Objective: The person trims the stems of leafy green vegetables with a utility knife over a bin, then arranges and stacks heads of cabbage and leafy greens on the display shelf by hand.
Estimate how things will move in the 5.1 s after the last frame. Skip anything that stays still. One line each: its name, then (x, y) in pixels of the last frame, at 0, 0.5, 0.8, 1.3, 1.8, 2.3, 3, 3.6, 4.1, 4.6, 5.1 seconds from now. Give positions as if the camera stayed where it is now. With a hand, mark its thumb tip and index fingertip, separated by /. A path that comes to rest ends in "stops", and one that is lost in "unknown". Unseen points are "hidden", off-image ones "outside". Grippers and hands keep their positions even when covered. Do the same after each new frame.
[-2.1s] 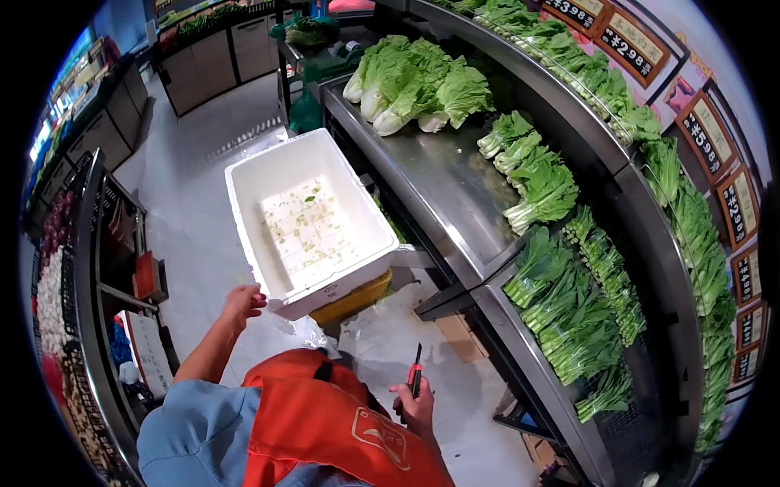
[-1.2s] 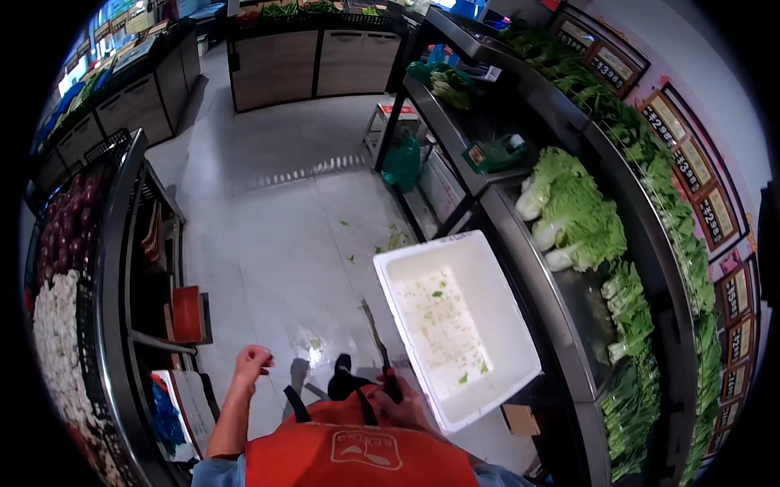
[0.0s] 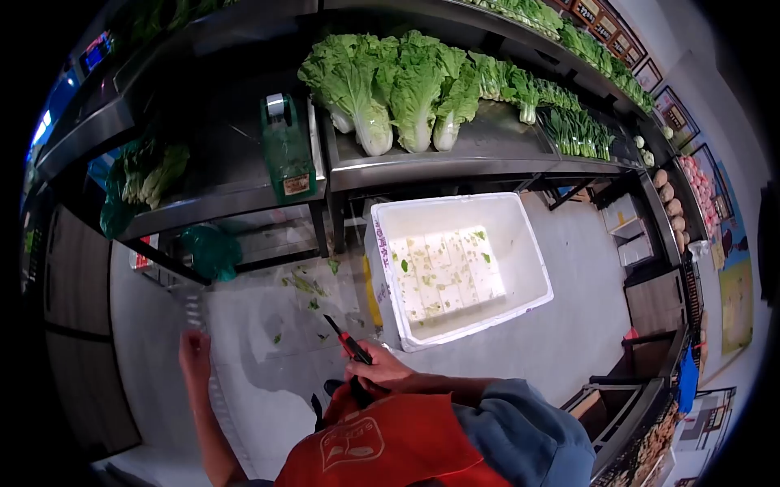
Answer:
red and black utility knife: (347, 341) (366, 309) (354, 288) (308, 268) (305, 254) (310, 274) (474, 247) (448, 252) (461, 309) (454, 309) (452, 300)
bunch of leafy greens with broad light-green leaves: (165, 174) (165, 174) (166, 169) (173, 169) (195, 176) (306, 245) (401, 263) (387, 283) (396, 287) (394, 286) (392, 298)
left hand: (205, 339)/(201, 338) (175, 212)/(167, 208) (170, 167)/(160, 157) (166, 170)/(162, 158) (172, 175)/(174, 170) (278, 225)/(306, 237) (338, 280)/(337, 275) (409, 314)/(433, 250) (429, 307)/(432, 263) (425, 302)/(429, 262) (436, 302)/(425, 275)
right hand: (347, 366)/(344, 357) (353, 326)/(353, 314) (341, 307)/(345, 297) (298, 284)/(302, 277) (289, 277)/(298, 264) (295, 296)/(297, 244) (419, 280)/(448, 232) (414, 289)/(426, 251) (454, 323)/(461, 299) (449, 325)/(461, 302) (447, 315)/(462, 294)

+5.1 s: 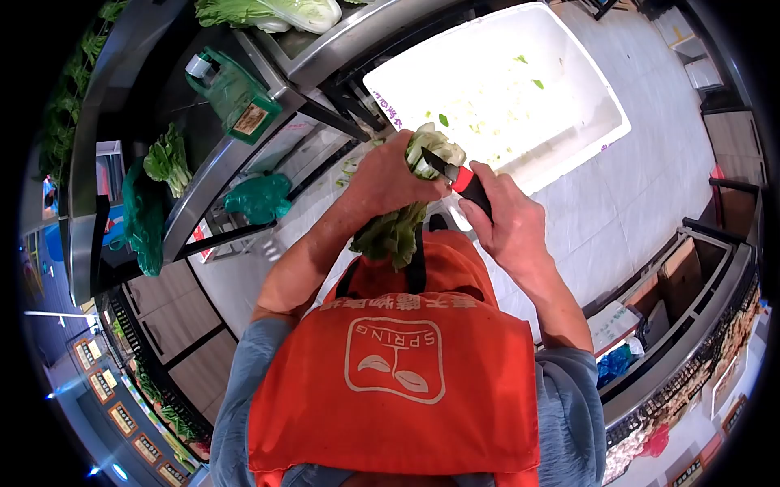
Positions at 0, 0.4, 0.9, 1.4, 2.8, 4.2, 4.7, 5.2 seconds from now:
red and black utility knife: (463, 180) (495, 177) (473, 179) (475, 185) (476, 177) (465, 187) (492, 183) (459, 192)
bunch of leafy greens with broad light-green leaves: (409, 183) (404, 177) (406, 176) (412, 181) (410, 197) (409, 204) (418, 205) (404, 180)
left hand: (444, 187)/(424, 149) (430, 189)/(418, 144) (438, 189)/(427, 141) (440, 196)/(433, 144) (425, 213)/(443, 164) (426, 217)/(441, 167) (439, 216)/(443, 174) (431, 197)/(426, 154)
right hand: (461, 204)/(476, 167) (496, 193)/(495, 179) (474, 202)/(479, 166) (476, 207)/(480, 175) (473, 197)/(473, 164) (466, 207)/(465, 173) (489, 193)/(493, 180) (458, 211)/(468, 182)

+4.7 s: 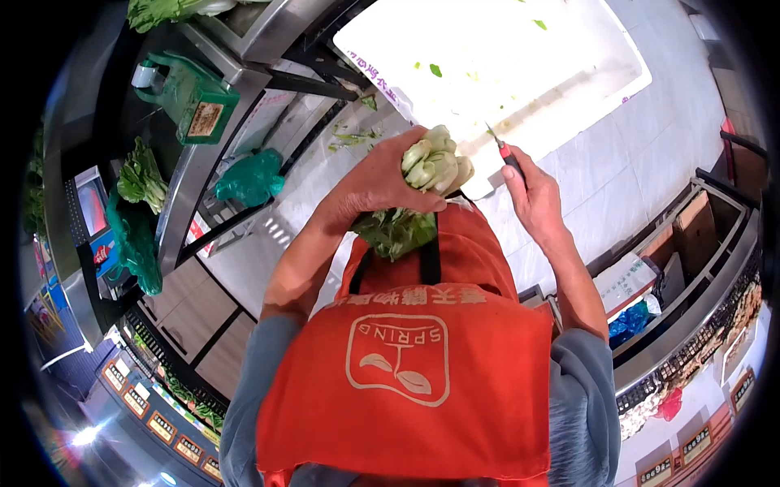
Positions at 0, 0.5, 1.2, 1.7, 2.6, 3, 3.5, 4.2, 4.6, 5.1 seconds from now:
red and black utility knife: (506, 153) (467, 177) (500, 159) (470, 167) (475, 152) (444, 161) (395, 174) (346, 191) (320, 195) (172, 169)
bunch of leafy greens with broad light-green leaves: (417, 185) (396, 155) (403, 144) (407, 154) (345, 200) (174, 220) (159, 183) stops
compact bunch of leafy greens with pale stems: (141, 175) (141, 175) (141, 175) (141, 175) (141, 175) (141, 175) (141, 175) (138, 174) (114, 200) (187, 222)
left hand: (445, 212)/(444, 150) (431, 179)/(420, 127) (437, 160)/(415, 114) (443, 168)/(420, 119) (379, 212)/(355, 155) (164, 196)/(148, 195) (138, 153)/(144, 150) (143, 193)/(146, 172) (118, 213)/(98, 214) (188, 257)/(161, 187)
right hand: (504, 168)/(507, 149) (468, 202)/(479, 162) (495, 177)/(501, 155) (468, 190)/(477, 154) (478, 164)/(479, 162) (445, 174)/(453, 166) (394, 188)/(406, 182) (338, 204)/(355, 193) (314, 212)/(331, 197) (190, 242)/(168, 163)

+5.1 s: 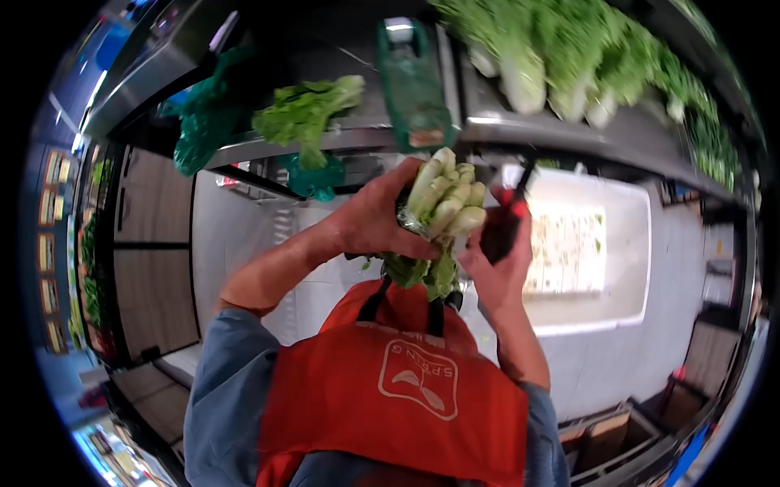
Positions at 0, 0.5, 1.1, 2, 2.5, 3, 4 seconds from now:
red and black utility knife: (512, 209) (629, 312) (607, 349) (599, 330) (593, 329) (594, 319) (588, 340)
compact bunch of leafy greens with pale stems: (429, 219) (587, 319) (577, 316) (568, 317) (562, 306) (575, 308) (566, 327)
left hand: (434, 253)/(438, 173) (594, 359)/(615, 287) (587, 340)/(597, 299) (583, 333)/(586, 299) (571, 322)/(578, 293) (581, 328)/(587, 296) (572, 347)/(579, 316)
right hand: (452, 249)/(494, 190) (601, 335)/(617, 300) (596, 362)/(613, 341) (595, 339)/(600, 324) (589, 343)/(598, 323) (590, 330)/(594, 315) (583, 350)/(590, 327)

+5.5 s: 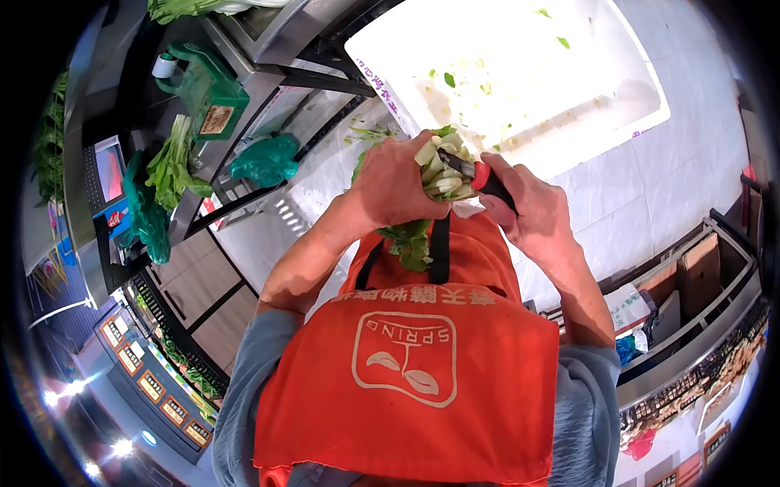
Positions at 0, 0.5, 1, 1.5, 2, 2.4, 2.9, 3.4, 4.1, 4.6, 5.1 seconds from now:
red and black utility knife: (480, 177) (498, 166) (517, 155) (473, 188) (468, 185) (485, 180) (481, 176) (471, 185) (476, 115) (453, 141) (288, 192)
compact bunch of leafy greens with pale stems: (424, 186) (438, 168) (441, 178) (431, 159) (425, 167) (421, 164) (424, 177) (420, 170) (403, 181) (322, 213) (150, 249)
left hand: (443, 202)/(438, 142) (453, 188)/(447, 139) (460, 198)/(459, 139) (448, 175)/(432, 124) (443, 181)/(422, 137) (436, 182)/(424, 126) (443, 198)/(437, 146) (434, 192)/(427, 139) (426, 205)/(432, 143) (342, 216)/(320, 174) (158, 248)/(137, 239)
right hand: (479, 200)/(488, 159) (495, 185)/(501, 153) (518, 164)/(520, 157) (469, 213)/(480, 166) (466, 208)/(478, 166) (480, 196)/(484, 167) (479, 191)/(484, 162) (471, 201)/(474, 164) (438, 155)/(450, 129) (426, 162)/(430, 150) (268, 223)/(277, 210)

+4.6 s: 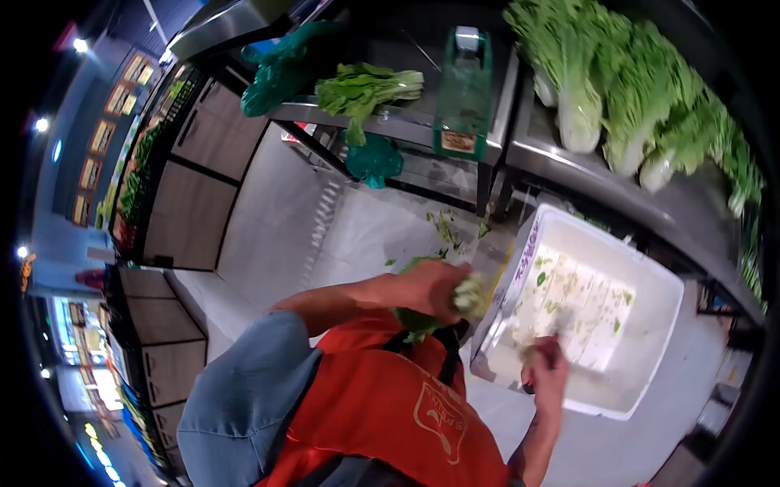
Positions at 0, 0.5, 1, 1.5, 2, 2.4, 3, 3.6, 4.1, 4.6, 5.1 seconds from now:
red and black utility knife: (545, 351) (447, 265) (379, 46) (386, 66) (399, 64) (399, 64) (399, 64) hidden hidden hidden hidden
bunch of leafy greens with broad light-green leaves: (366, 93) (366, 93) (366, 93) (366, 93) (355, 91) (365, 106) outside outside outside hidden hidden
compact bunch of leafy greens with pale stems: (441, 300) (297, 120) (265, 168) (266, 200) (308, 199) (298, 203) (456, 481) (587, 486) (666, 480) (696, 431) (753, 316)
left hand: (454, 319)/(469, 278) (305, 134)/(297, 93) (276, 176)/(271, 152) (273, 204)/(270, 189) (311, 205)/(311, 185) (338, 226)/(347, 202) outside/(490, 472) outside/(606, 474) outside/(679, 467) (693, 434)/(709, 418) (751, 324)/(755, 320)
right hand: (531, 352)/(536, 346) (424, 272)/(430, 266) (360, 52)/(381, 51) (386, 63)/(386, 53) (384, 95)/(373, 72) (369, 160)/(407, 117) outside outside outside unknown

